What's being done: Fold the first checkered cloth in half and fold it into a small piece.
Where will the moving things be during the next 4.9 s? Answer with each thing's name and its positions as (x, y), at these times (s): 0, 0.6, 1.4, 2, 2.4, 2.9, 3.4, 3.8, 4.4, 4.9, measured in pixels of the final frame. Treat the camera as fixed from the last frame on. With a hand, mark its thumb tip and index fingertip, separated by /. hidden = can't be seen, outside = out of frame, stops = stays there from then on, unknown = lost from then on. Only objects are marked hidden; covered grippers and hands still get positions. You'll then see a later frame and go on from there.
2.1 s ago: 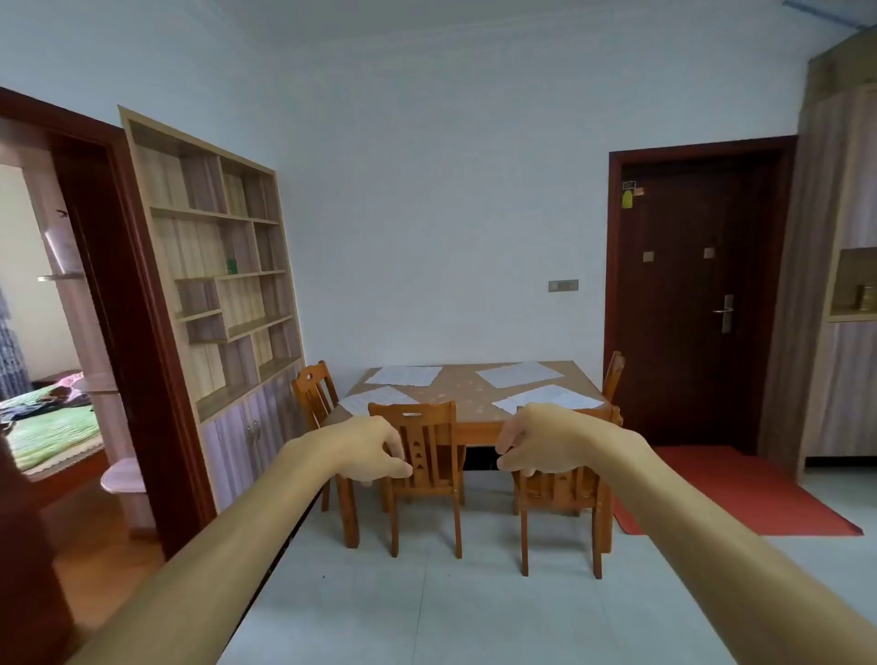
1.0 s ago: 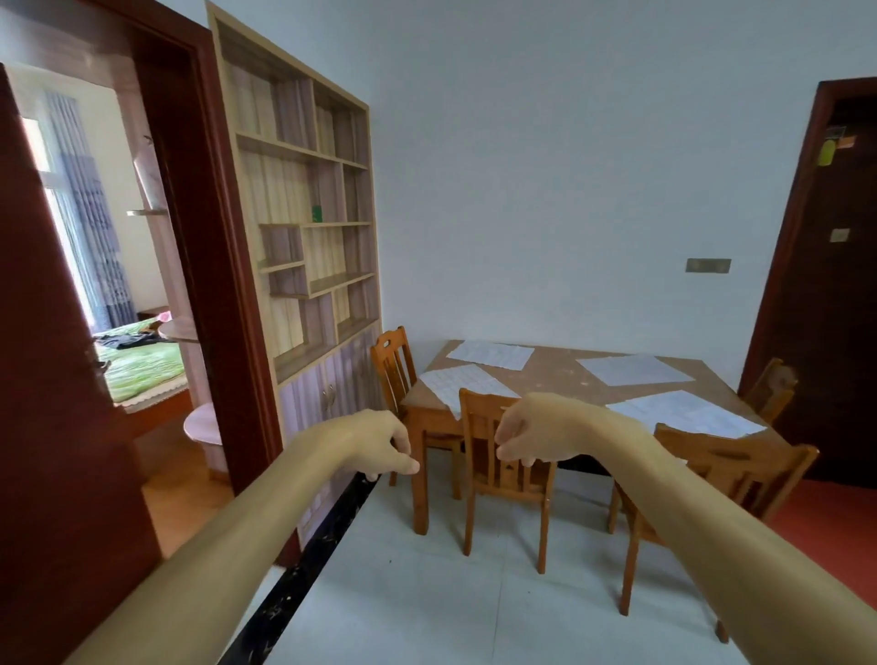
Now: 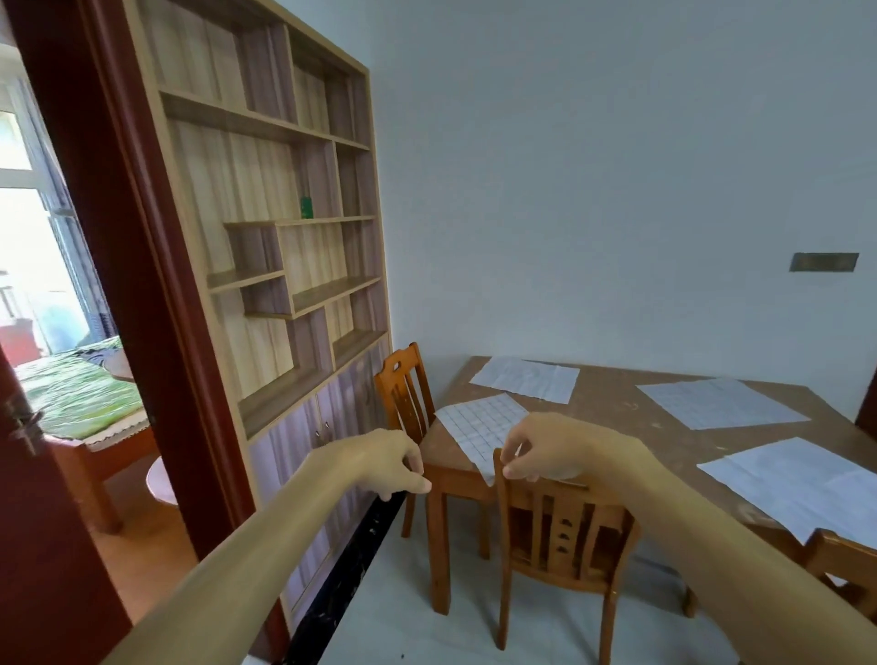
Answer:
white checkered cloth with black grid lines: (486, 429) (486, 429) (486, 429) (486, 429) (486, 429) (497, 431) (499, 431) (494, 427) (509, 415) (526, 427)
left hand: (434, 482)/(424, 475) (381, 401)/(380, 399) (446, 370)/(443, 373) (479, 381)/(474, 387) (493, 407)/(492, 411) (503, 448)/(501, 439) (496, 467)/(495, 462) (487, 441)/(489, 439) (511, 429)/(494, 420) (483, 438)/(486, 432)
right hand: (503, 468)/(502, 466) (433, 390)/(439, 391) (485, 361)/(487, 362) (523, 381)/(523, 383) (533, 400)/(533, 401) (542, 444)/(552, 433) (549, 459)/(552, 441) (563, 458)/(550, 453) (551, 421)/(556, 418) (564, 403)/(561, 414)

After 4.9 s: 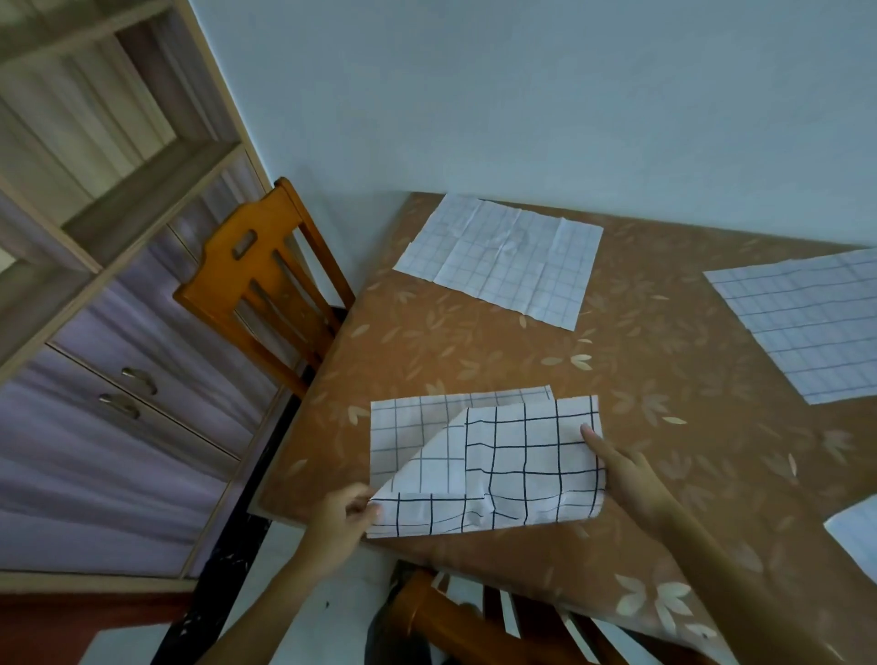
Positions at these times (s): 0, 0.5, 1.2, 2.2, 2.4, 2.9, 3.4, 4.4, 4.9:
white checkered cloth with black grid lines: (482, 463) (468, 484) (475, 493) (464, 490) (462, 492) (453, 476) (500, 430) (506, 450) (512, 454)
left hand: (380, 510)/(386, 502) (359, 487)/(363, 514) (370, 480)/(363, 491) (441, 550)/(449, 539) (454, 538)/(458, 527) (492, 533)/(501, 493) (481, 434)/(486, 438) (439, 445)/(434, 408) (431, 418)/(422, 375)
right hand: (581, 433)/(567, 451) (573, 531)/(578, 501) (577, 537)/(591, 521) (572, 555)/(597, 554) (555, 568)/(564, 589) (524, 507)/(529, 528) (568, 484)/(603, 439) (583, 422)/(566, 424) (589, 436)/(619, 374)

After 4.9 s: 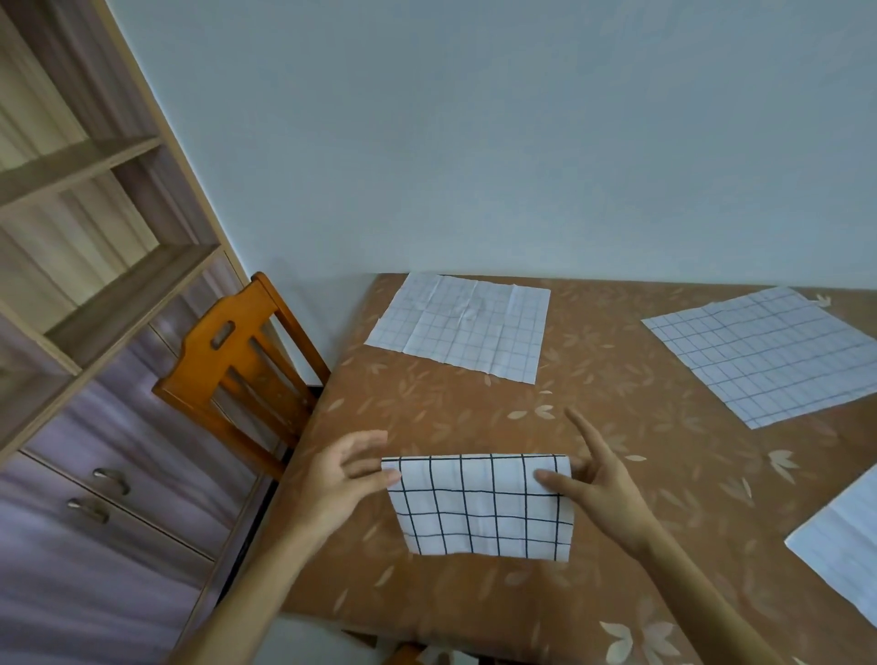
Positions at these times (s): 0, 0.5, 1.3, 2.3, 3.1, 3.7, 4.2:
white checkered cloth with black grid lines: (480, 505) (476, 489) (479, 482) (469, 497) (436, 519) (414, 516) (408, 523)
left hand: (398, 476)/(388, 436) (391, 472)/(405, 465) (451, 463)/(455, 444) (434, 480)/(437, 450) (393, 522)/(383, 484) (404, 546)/(411, 506) (399, 553)/(400, 509)
right hand: (540, 475)/(557, 415) (535, 470)/(542, 469) (538, 437)/(550, 403) (518, 467)/(520, 450) (477, 503)/(477, 496) (423, 529)/(420, 496) (406, 539)/(423, 508)

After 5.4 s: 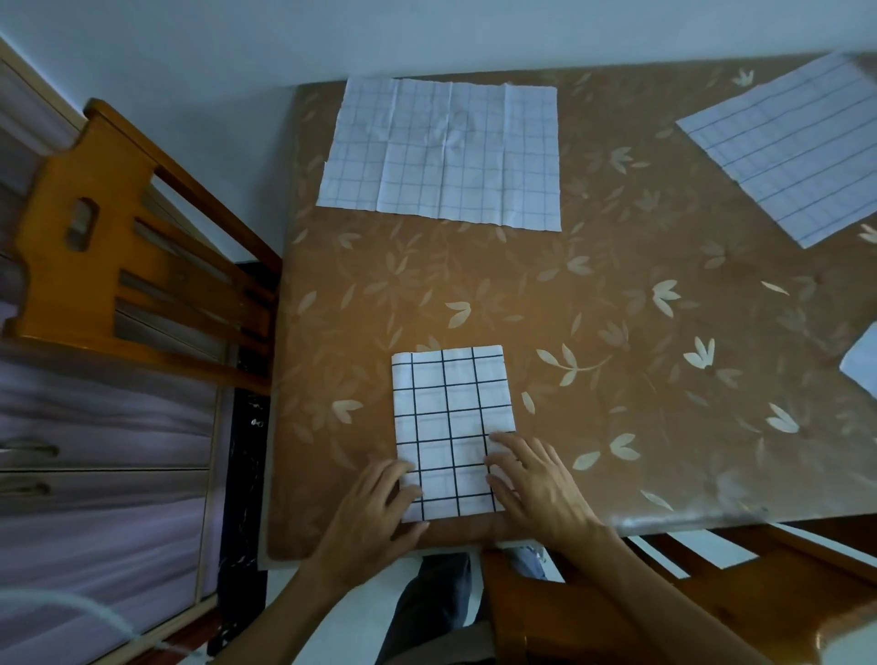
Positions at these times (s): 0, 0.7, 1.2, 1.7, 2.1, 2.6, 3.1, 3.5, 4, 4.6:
left hand: (426, 519)/(419, 494) (412, 479)/(413, 482) (410, 489)/(410, 477) (420, 497)/(407, 460) (396, 460)/(395, 458) (398, 438)/(396, 417) (399, 423)/(388, 411) (401, 418)/(388, 407) (445, 441)/(449, 402) (443, 437)/(439, 398)
right hand: (493, 476)/(490, 462) (498, 522)/(480, 489) (493, 480)/(484, 476) (504, 477)/(497, 466) (500, 438)/(501, 420) (505, 437)/(517, 412) (508, 433)/(520, 416) (513, 440)/(522, 425) (511, 434)/(520, 418) (453, 437)/(462, 398)

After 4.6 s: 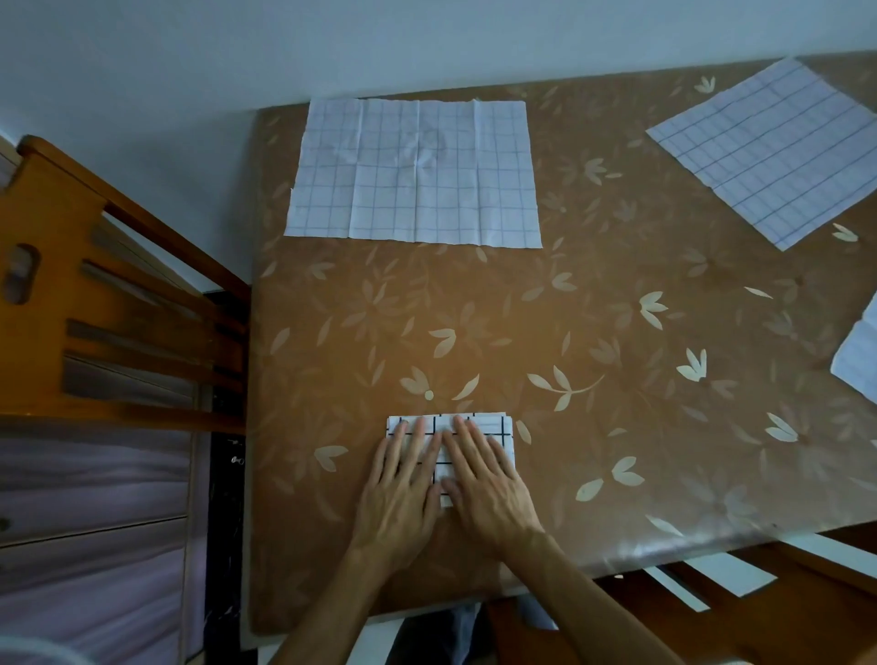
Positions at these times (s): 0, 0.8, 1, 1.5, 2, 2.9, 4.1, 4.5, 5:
white checkered cloth with black grid lines: (448, 457) (451, 465) (453, 467) (446, 448) (450, 462) (441, 455) (434, 474) (440, 482) (431, 474)
left hand: (437, 478)/(430, 434) (443, 477)/(413, 411) (425, 478)/(380, 421) (420, 452)/(420, 441) (414, 458)/(428, 444) (395, 475)/(397, 448) (390, 459)/(388, 438) (447, 511)/(436, 458) (436, 511)/(423, 456)
right hand: (447, 477)/(454, 432) (480, 427)/(465, 413) (486, 443)/(474, 432) (480, 457)/(490, 449) (488, 467)/(490, 479) (486, 458)/(466, 451) (474, 478)/(473, 446) (472, 472)/(468, 471) (423, 498)/(427, 451)

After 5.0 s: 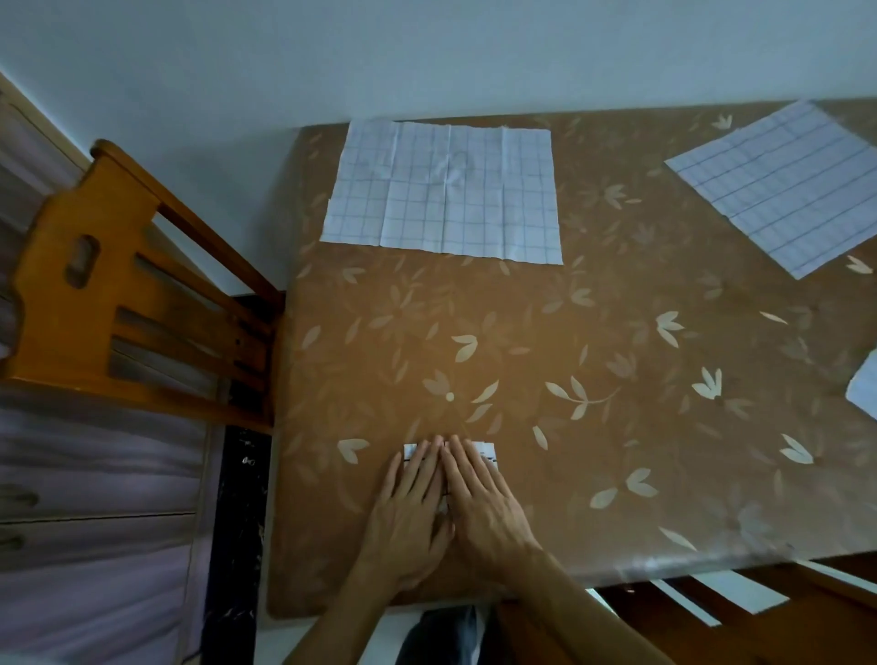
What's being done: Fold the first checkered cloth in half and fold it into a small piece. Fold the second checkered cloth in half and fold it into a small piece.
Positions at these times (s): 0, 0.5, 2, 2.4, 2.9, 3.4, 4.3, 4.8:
left hand: (452, 509)/(441, 455) (438, 497)/(427, 456) (362, 532)/(360, 490) (211, 598)/(215, 571) outside (10, 470)/(29, 463) (209, 240)/(225, 243) (278, 205)/(295, 206)
right hand: (441, 494)/(445, 451) (452, 495)/(469, 457) (473, 499)/(460, 482) (360, 548)/(351, 529) (110, 596)/(109, 584) (143, 440)/(157, 443) (277, 281)/(283, 278) (309, 224)/(316, 227)

